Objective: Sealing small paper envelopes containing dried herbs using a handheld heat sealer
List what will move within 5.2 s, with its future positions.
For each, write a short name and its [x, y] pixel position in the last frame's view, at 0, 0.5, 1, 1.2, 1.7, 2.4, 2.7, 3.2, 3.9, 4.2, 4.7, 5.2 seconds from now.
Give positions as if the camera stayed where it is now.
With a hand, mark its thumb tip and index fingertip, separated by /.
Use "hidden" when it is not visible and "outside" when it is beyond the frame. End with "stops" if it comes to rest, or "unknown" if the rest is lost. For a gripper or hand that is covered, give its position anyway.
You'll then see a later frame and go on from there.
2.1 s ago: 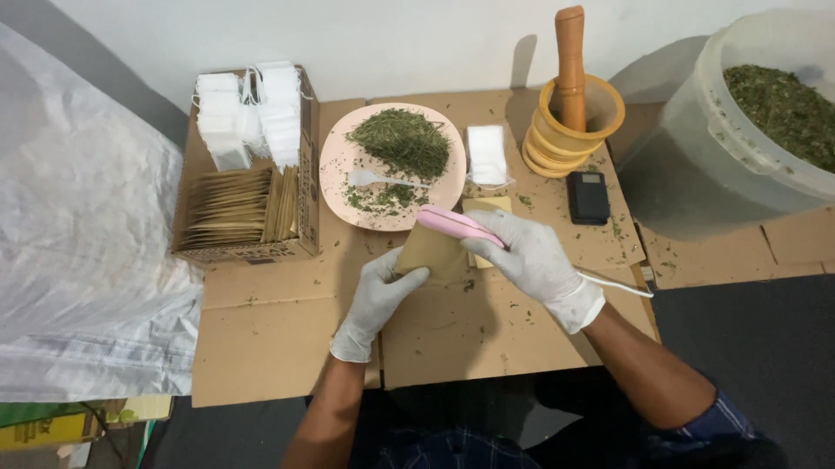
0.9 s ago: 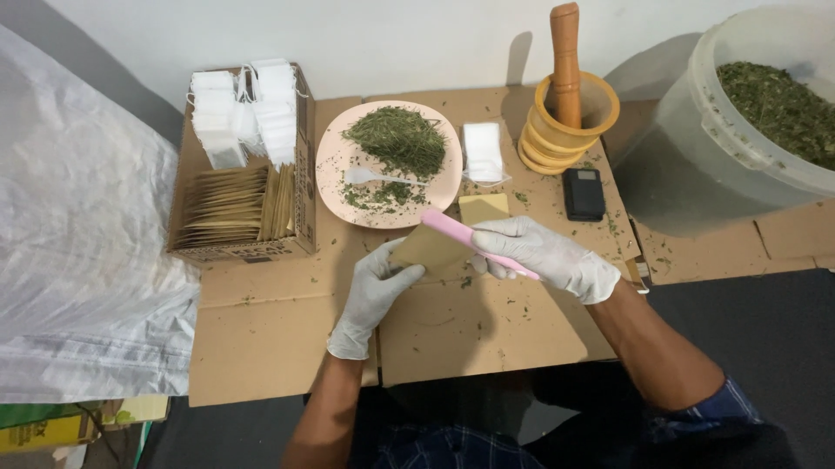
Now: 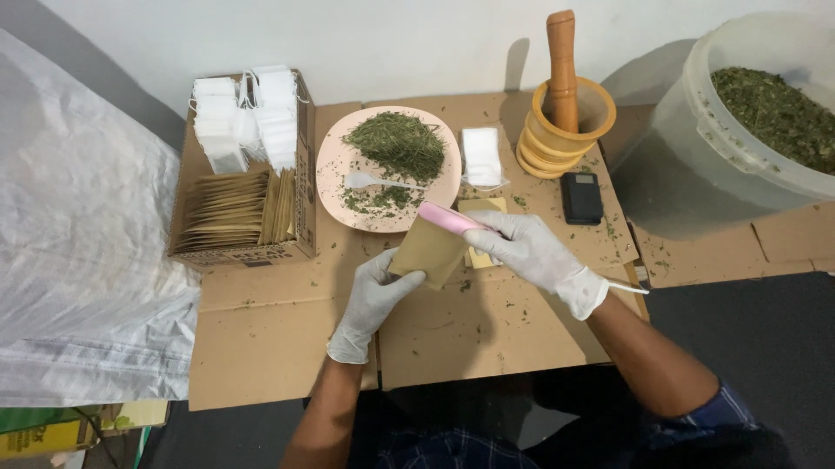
pink handheld heat sealer: [462, 224] [466, 222] [466, 222] [466, 222] [467, 221] [458, 224] [453, 225] [448, 229] [546, 201] [554, 224] [542, 231] [486, 227]
brown paper envelope: [429, 250] [430, 250] [430, 250] [432, 249] [433, 250] [434, 252] [433, 252] [433, 253] [429, 243] [425, 240] [414, 232] [410, 208]
left hand: [424, 274]/[423, 251] [426, 275]/[427, 259] [422, 272]/[430, 257] [410, 261]/[424, 246] [403, 256]/[418, 243] [404, 257]/[419, 248] [405, 255]/[416, 240] [408, 259]/[417, 246] [401, 255]/[412, 243] [403, 252]/[414, 241] [392, 247]/[408, 235] [391, 236]/[411, 221]
right hand: [467, 238]/[459, 218] [466, 236]/[465, 210] [465, 237]/[466, 209] [461, 237]/[463, 210] [460, 237]/[460, 212] [459, 239]/[458, 214] [458, 240]/[457, 215] [457, 241]/[459, 216] [534, 212]/[548, 182] [542, 236]/[566, 212] [532, 249]/[559, 218] [455, 227]/[459, 210]

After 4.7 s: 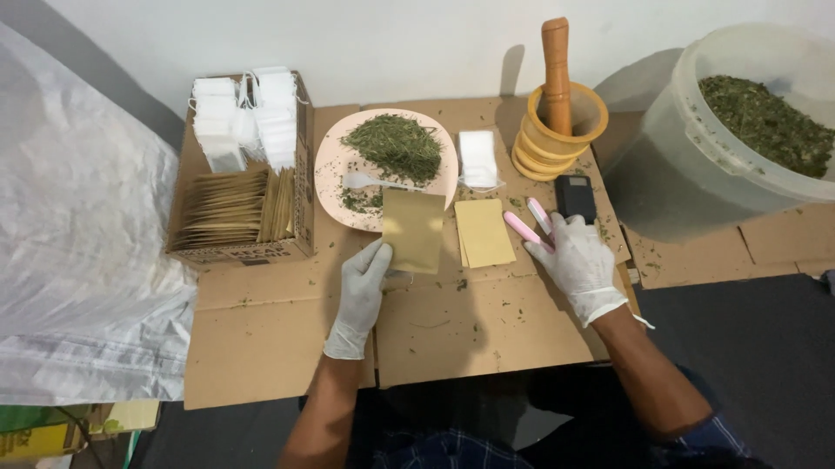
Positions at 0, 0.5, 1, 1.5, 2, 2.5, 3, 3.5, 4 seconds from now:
pink handheld heat sealer: [539, 228] [513, 224] stops
brown paper envelope: [412, 231] [408, 207] [410, 208] [336, 171] [246, 125] [234, 139] [238, 158] [243, 163] hidden
left hand: [391, 245]/[406, 233] [390, 234]/[409, 220] [381, 234]/[365, 206] [411, 238]/[403, 237] [235, 121]/[245, 110] [217, 128]/[222, 122] [225, 152]/[230, 147] [237, 144]/[244, 147] [260, 149]/[252, 174]
right hand: [527, 248]/[553, 218] [452, 226]/[457, 209] [442, 221]/[449, 215] [420, 245]/[427, 237] [460, 207]/[456, 188] [477, 247]/[473, 236] [498, 233]/[489, 222] [499, 231]/[496, 213] [494, 232]/[492, 214]

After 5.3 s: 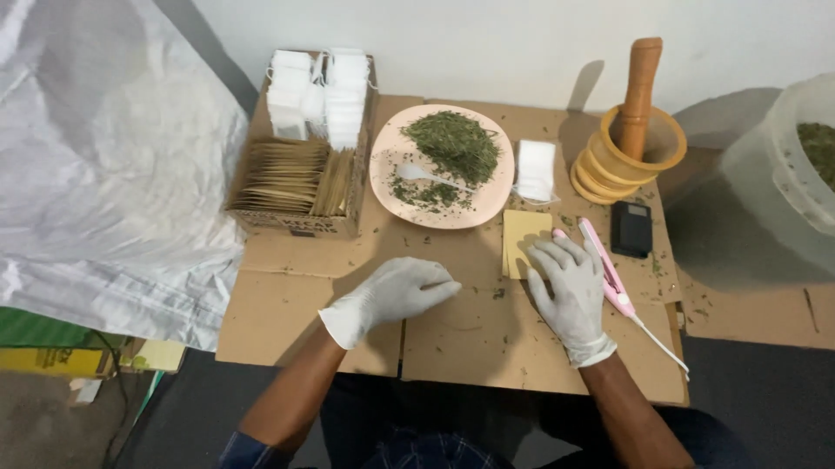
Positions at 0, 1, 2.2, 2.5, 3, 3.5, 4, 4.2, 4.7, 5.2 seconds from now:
white filled tea bag: hidden hidden [328, 86] [446, 184] [525, 264] [537, 266] [533, 279] [530, 276] [538, 263] [535, 274]
left hand: [455, 288]/[452, 292] [344, 141]/[332, 129] [327, 70]/[338, 63] [423, 166]/[438, 144] [524, 258]/[537, 242] [524, 284]/[520, 228] [520, 250]/[516, 245] [493, 228]/[497, 230] [433, 253]/[444, 258] [523, 303]/[512, 249]
right hand: [529, 269]/[529, 250] [536, 262]/[530, 250] [543, 256]/[535, 246] [548, 239]/[560, 190] [492, 262]/[541, 232] [529, 248]/[532, 275] [516, 267]/[508, 257] [523, 261]/[516, 254] [542, 251]/[539, 243] [540, 265]/[540, 255]

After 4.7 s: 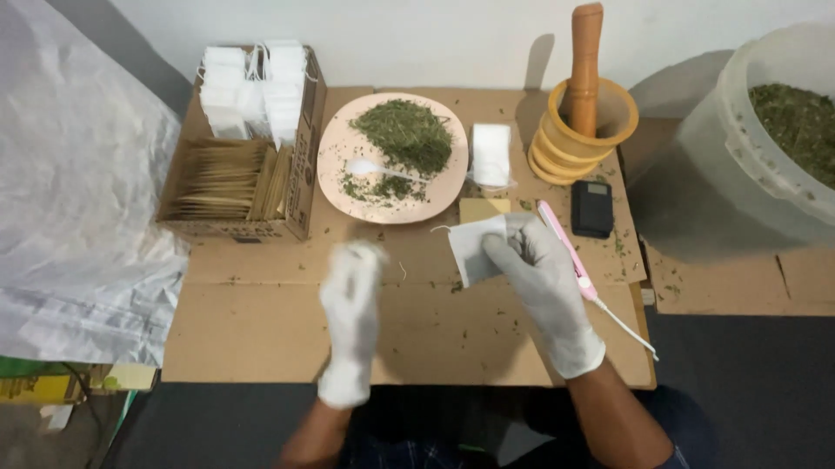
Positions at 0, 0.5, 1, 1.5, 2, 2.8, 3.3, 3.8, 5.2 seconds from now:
pink handheld heat sealer: [565, 248] [565, 248] [565, 248] [556, 249] [560, 241] [504, 285] [495, 284] [486, 283] [467, 282]
white filled tea bag: [479, 251] [472, 264] [467, 267] [440, 248] [449, 252] [467, 280] [462, 282] hidden hidden
left hand: [365, 250]/[381, 255] [460, 296]/[442, 240] [460, 281]/[439, 219] [425, 258]/[420, 202] [434, 262]/[433, 208] [454, 289]/[461, 242] [451, 284]/[457, 238] [456, 299]/[453, 236] [449, 290]/[454, 260]
right hand: [481, 239]/[478, 230] [480, 253]/[479, 243] [473, 257]/[476, 254] [543, 288]/[571, 256] [556, 267]/[575, 240] [497, 305]/[500, 268] [489, 298]/[487, 272] [488, 295]/[482, 273] [470, 296]/[467, 267]

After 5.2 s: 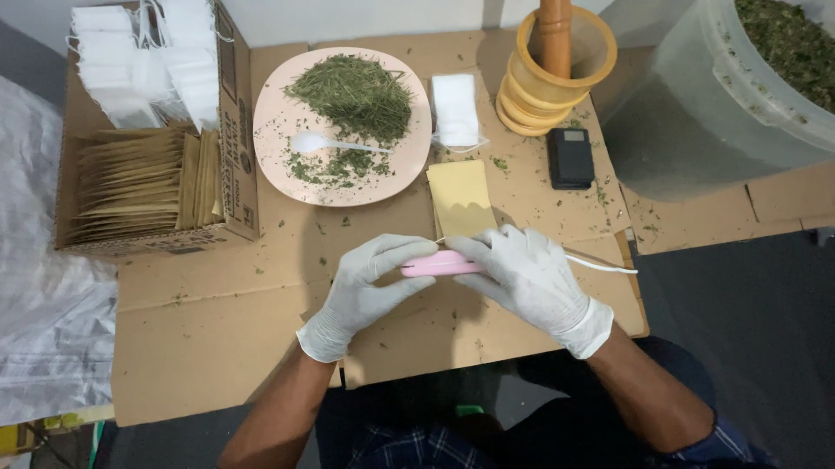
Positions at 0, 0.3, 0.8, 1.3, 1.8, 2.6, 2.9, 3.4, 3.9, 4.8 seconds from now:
pink handheld heat sealer: [454, 263] [453, 265] [451, 264] [460, 246] [470, 239] [460, 238] [461, 234] stops
left hand: [436, 276]/[437, 243] [437, 281]/[436, 244] [433, 281]/[434, 245] [430, 271]/[421, 207] [424, 257]/[426, 237] [430, 251]/[434, 245] [429, 251]/[432, 249] [431, 254]/[432, 252] [426, 250]/[431, 256] [424, 239]/[427, 239]
right hand: [459, 277]/[451, 247] [457, 278]/[454, 253] [455, 275]/[452, 253] [461, 261]/[460, 235] [464, 253]/[457, 229] [454, 246]/[443, 237] [463, 244]/[452, 245] [460, 245]/[455, 255] [464, 246]/[452, 248] [460, 248]/[455, 224]

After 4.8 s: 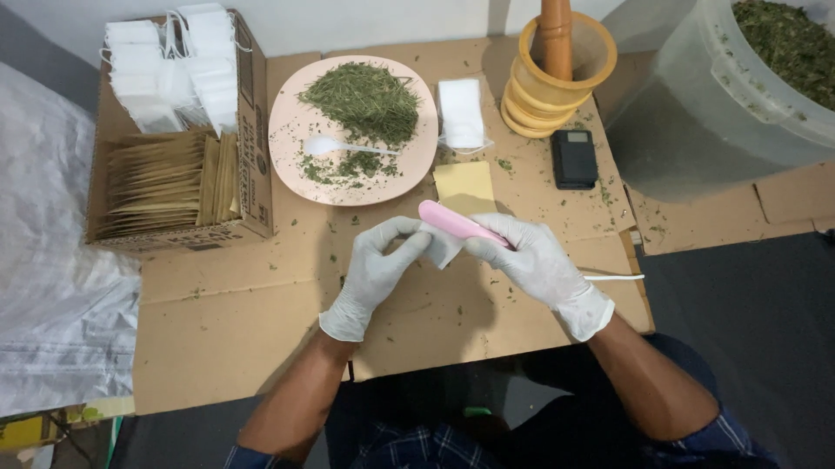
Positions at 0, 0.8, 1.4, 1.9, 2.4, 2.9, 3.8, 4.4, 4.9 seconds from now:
pink handheld heat sealer: [471, 229] [491, 198] [460, 220] [464, 222] [554, 200] [534, 219] [541, 228] stops
white filled tea bag: [441, 245] [454, 210] [445, 230] [450, 234] [432, 209] [427, 205] [422, 201] [414, 196] [403, 202]
tan paper envelope: [466, 189] [466, 189] [466, 189] [466, 189] [466, 189] [466, 189] [466, 189] [462, 201] [484, 175]
left hand: [430, 235]/[433, 236] [448, 213]/[454, 199] [446, 219]/[455, 220] [444, 221]/[453, 222] [424, 202]/[433, 202] [418, 201]/[427, 202] [412, 198]/[419, 195] [408, 190]/[414, 191] [388, 203]/[394, 210]
right hand: [464, 244]/[459, 222] [483, 211]/[488, 180] [471, 230]/[470, 201] [475, 233]/[472, 194] [549, 224]/[572, 177] [525, 237]/[547, 191] [473, 247]/[471, 213] [487, 228]/[489, 219] [529, 173]/[508, 161]

